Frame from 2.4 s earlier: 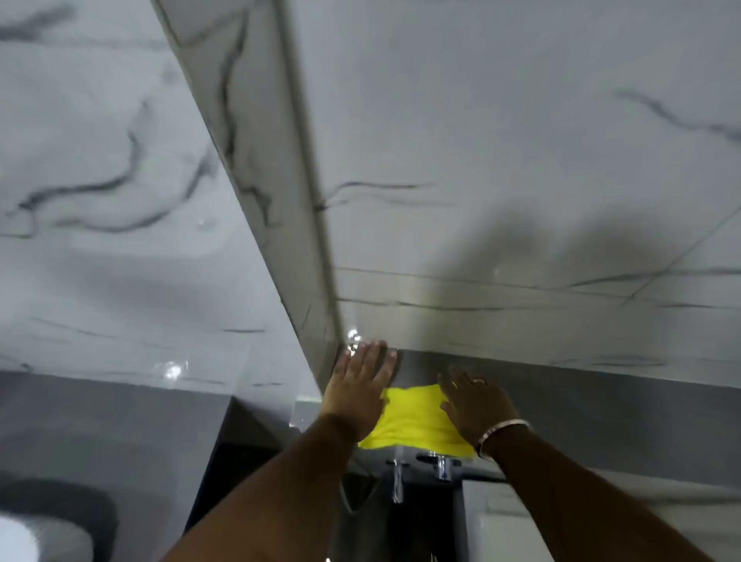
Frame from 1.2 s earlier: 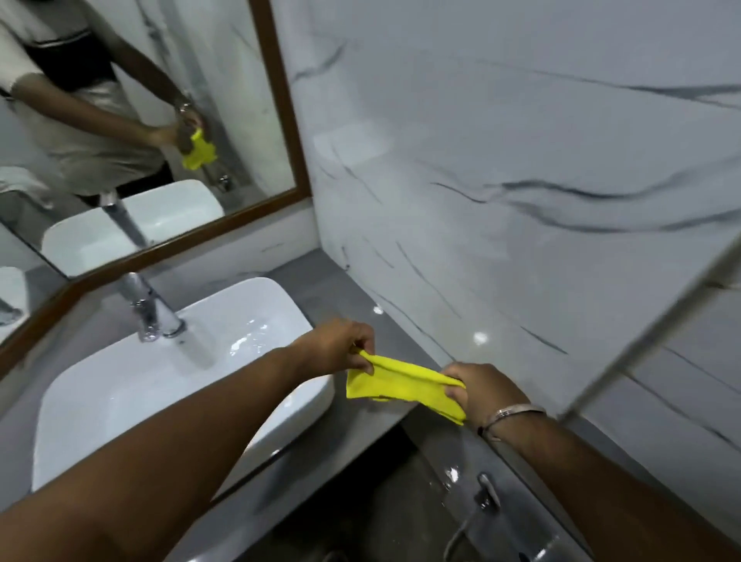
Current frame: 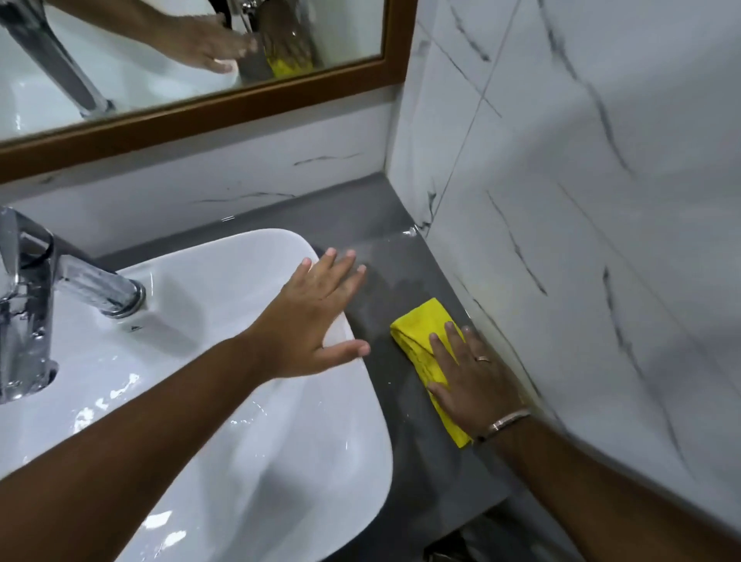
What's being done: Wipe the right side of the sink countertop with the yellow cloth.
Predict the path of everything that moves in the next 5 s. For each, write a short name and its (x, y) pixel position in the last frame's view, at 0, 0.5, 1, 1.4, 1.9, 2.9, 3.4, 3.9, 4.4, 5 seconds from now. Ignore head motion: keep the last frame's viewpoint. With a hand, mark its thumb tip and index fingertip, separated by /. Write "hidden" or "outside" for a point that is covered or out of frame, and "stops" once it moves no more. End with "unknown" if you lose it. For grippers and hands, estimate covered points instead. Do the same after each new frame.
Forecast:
yellow cloth: (438, 366) (393, 277) (427, 326) (445, 364) (450, 365) (447, 345) (414, 338) (447, 441) (435, 496) (344, 560)
left hand: (371, 348)/(359, 269) (378, 363)/(354, 260) (381, 365)/(359, 261) (379, 367)/(361, 265) (385, 486)/(421, 364) (381, 486)/(329, 417) (381, 478)/(319, 404) (379, 476)/(318, 405) (369, 475)/(314, 406) outside
right hand: (437, 396)/(438, 343) (376, 292)/(366, 263) (410, 323)/(409, 291) (426, 359)/(419, 324) (425, 351)/(420, 315) (422, 336)/(420, 305) (396, 338)/(377, 312) (412, 446)/(384, 411) (397, 484)/(375, 440) (338, 561)/(344, 502)

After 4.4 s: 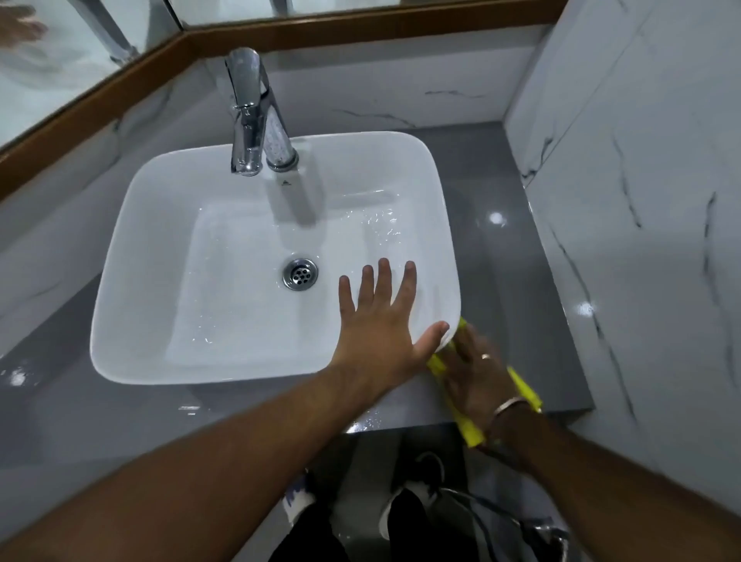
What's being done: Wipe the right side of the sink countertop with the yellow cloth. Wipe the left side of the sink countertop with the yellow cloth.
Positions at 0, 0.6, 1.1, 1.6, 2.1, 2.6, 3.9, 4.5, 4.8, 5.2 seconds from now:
yellow cloth: (477, 382) (389, 405) (283, 420) (255, 426) (294, 420) (236, 439) (74, 418) (95, 325) (111, 331) (32, 394)
left hand: (440, 321)/(409, 262) (170, 339)/(166, 285) (171, 341)/(165, 286) (175, 338)/(162, 284) (172, 338)/(162, 286) (171, 341)/(161, 285) (123, 412)/(108, 393) (122, 324)/(101, 312) (132, 322)/(109, 310) (75, 372)/(40, 376)
right hand: (445, 368)/(437, 330) (383, 405)/(396, 372) (310, 435)/(305, 390) (262, 434)/(261, 406) (286, 425)/(301, 393) (292, 347)/(331, 292) (125, 351)/(149, 309) (121, 353)/(147, 311) (125, 352)/(146, 312) (128, 352)/(149, 313)

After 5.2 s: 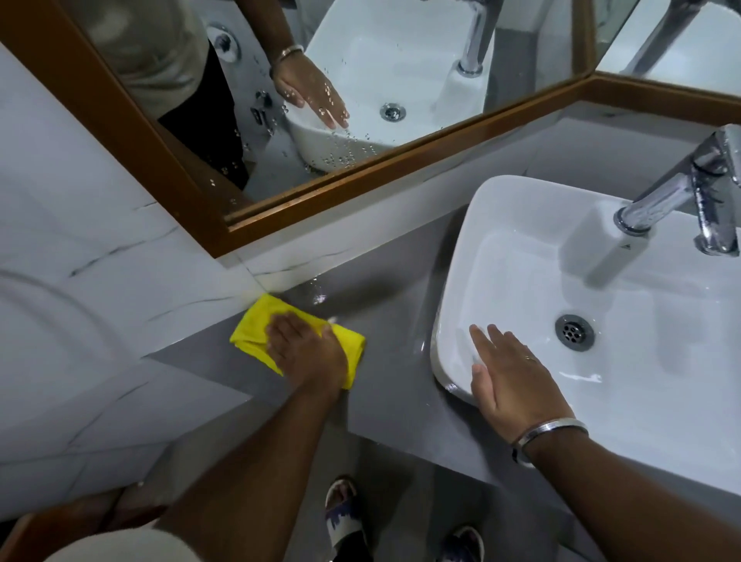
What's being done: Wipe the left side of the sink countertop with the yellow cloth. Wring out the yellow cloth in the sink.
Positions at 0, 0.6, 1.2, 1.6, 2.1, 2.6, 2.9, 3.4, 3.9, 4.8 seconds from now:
yellow cloth: (298, 342) (295, 379) (379, 403) (347, 394) (413, 425) (396, 422) (449, 480) (693, 424) (612, 347) (669, 395)
left hand: (337, 337)/(301, 326) (318, 389)/(298, 357) (376, 410)/(375, 376) (362, 377)/(328, 367) (367, 437)/(370, 394) (369, 465)/(382, 406) (398, 457)/(407, 411) (597, 360)/(609, 345) (613, 376)/(611, 370) (610, 361)/(613, 342)
right hand: (480, 366)/(475, 327) (479, 364)/(474, 325) (485, 369)/(482, 326) (484, 370)/(482, 328) (446, 416)/(440, 372) (413, 459)/(417, 436) (442, 493)/(425, 470) (690, 471)/(639, 459) (614, 346)/(604, 332) (684, 410)/(694, 380)

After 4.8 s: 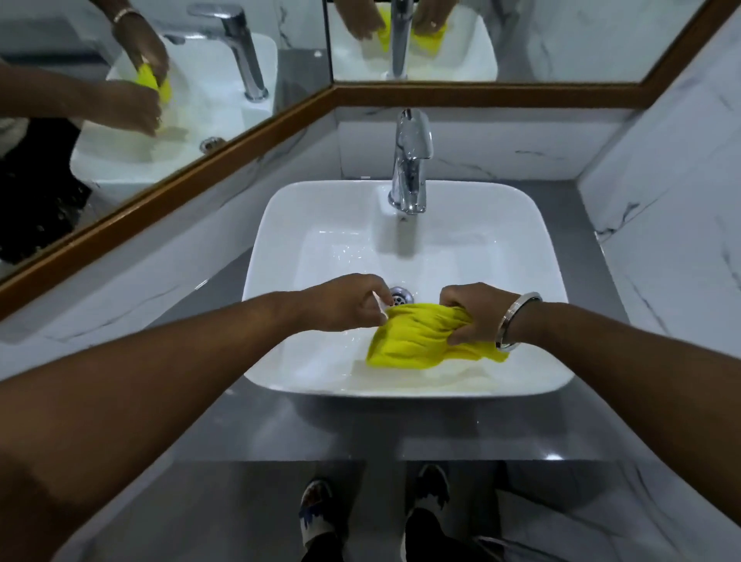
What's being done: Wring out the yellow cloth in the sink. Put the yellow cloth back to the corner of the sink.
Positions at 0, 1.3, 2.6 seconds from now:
yellow cloth: (428, 334) (476, 373) outside
left hand: (384, 320)/(388, 304) (454, 367)/(454, 348) outside
right hand: (449, 342)/(448, 316) (513, 402)/(523, 365) outside

